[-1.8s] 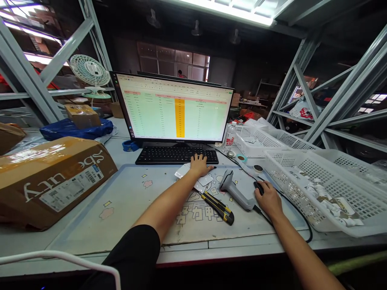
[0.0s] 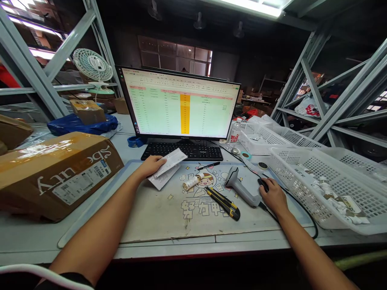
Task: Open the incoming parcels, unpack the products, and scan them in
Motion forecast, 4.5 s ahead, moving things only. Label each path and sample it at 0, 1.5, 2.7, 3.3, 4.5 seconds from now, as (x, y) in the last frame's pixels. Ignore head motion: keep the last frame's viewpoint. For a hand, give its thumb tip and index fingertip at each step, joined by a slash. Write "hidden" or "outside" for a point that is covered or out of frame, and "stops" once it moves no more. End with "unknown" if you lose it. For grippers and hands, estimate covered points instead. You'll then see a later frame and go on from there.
gray barcode scanner: (239, 187) (239, 187) (235, 180) (214, 197) (205, 161)
small bottle with white cap: (191, 183) hidden (182, 175) (191, 175) (194, 184)
left hand: (167, 160)/(166, 165) (223, 165)/(216, 163) (187, 171)/(182, 172) (199, 177)/(187, 177) (163, 179)/(164, 167)
right hand: (262, 185)/(261, 179) (262, 185)/(260, 179) (236, 188)/(239, 181) (217, 210)/(219, 207) (207, 169)/(213, 170)

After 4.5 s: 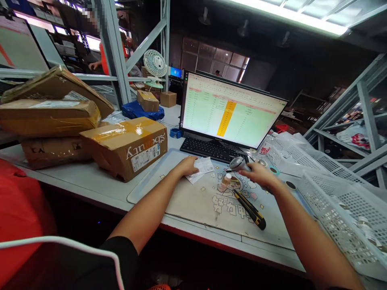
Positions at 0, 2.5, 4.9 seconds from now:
gray barcode scanner: (240, 165) (266, 190) (254, 188)
left hand: (197, 171)/(198, 160) (225, 188)/(227, 184) unknown
right hand: (240, 172)/(245, 175) (227, 186)/(225, 182) (254, 194)/(260, 189)

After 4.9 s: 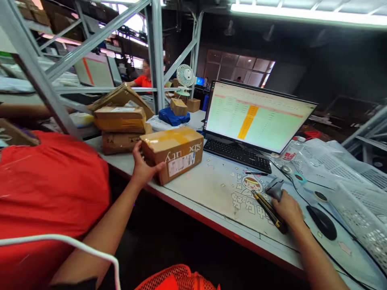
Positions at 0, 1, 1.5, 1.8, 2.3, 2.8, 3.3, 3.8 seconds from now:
brown cardboard box with yellow tape and white lettering: hidden (209, 168) (207, 168) (206, 169) (204, 169) (200, 165) (200, 166) (199, 168)
yellow and black utility knife: (270, 211) (270, 211) (270, 211) (270, 211) (270, 211) (261, 193) (243, 161) (243, 163)
right hand: (275, 197)/(282, 194) (273, 195)/(276, 190) (275, 169)/(277, 166) (251, 164)/(255, 161) (249, 166)/(249, 163) (262, 200)/(261, 192) (236, 161)/(233, 154) (237, 168)/(233, 159)

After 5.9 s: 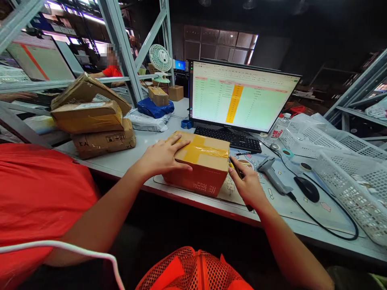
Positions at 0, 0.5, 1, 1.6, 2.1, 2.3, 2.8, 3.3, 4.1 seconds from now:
yellow and black utility knife: (239, 175) (220, 142) (162, 144) (244, 175) (234, 184) stops
left hand: (193, 166)/(189, 140) (200, 169)/(193, 153) (200, 168)/(192, 157) (201, 156)/(193, 150) (198, 151)/(193, 154) (197, 149)/(193, 153) (196, 146)/(197, 141) (180, 183)/(188, 181) (181, 143)/(190, 151)
right hand: (228, 169)/(228, 157) (225, 144)/(218, 135) (182, 141)/(180, 144) (245, 177)/(240, 172) (214, 147)/(215, 137) (208, 146)/(210, 142) (216, 119)/(220, 127) unknown

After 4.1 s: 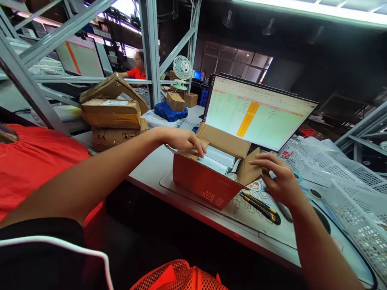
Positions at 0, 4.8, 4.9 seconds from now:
left hand: (196, 151)/(203, 160) (232, 229)/(235, 230) (218, 197)/(221, 189)
right hand: (263, 170)/(248, 163) (269, 221)/(266, 194) (239, 181)/(238, 160)

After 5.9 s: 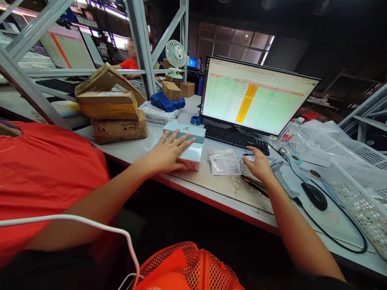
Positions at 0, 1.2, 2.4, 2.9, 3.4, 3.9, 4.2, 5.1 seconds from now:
gray barcode scanner: (283, 181) (276, 172) (281, 178) (281, 178) (281, 178) (270, 172) stops
light blue product box: (179, 153) (200, 171) hidden hidden hidden hidden hidden hidden
light blue product box: (186, 132) (186, 132) (186, 132) (197, 139) (208, 145) (220, 149) (223, 145) (215, 143)
left hand: (181, 162)/(190, 138) (181, 172)/(188, 172) unknown
right hand: (244, 157)/(246, 149) (270, 186)/(264, 178) unknown

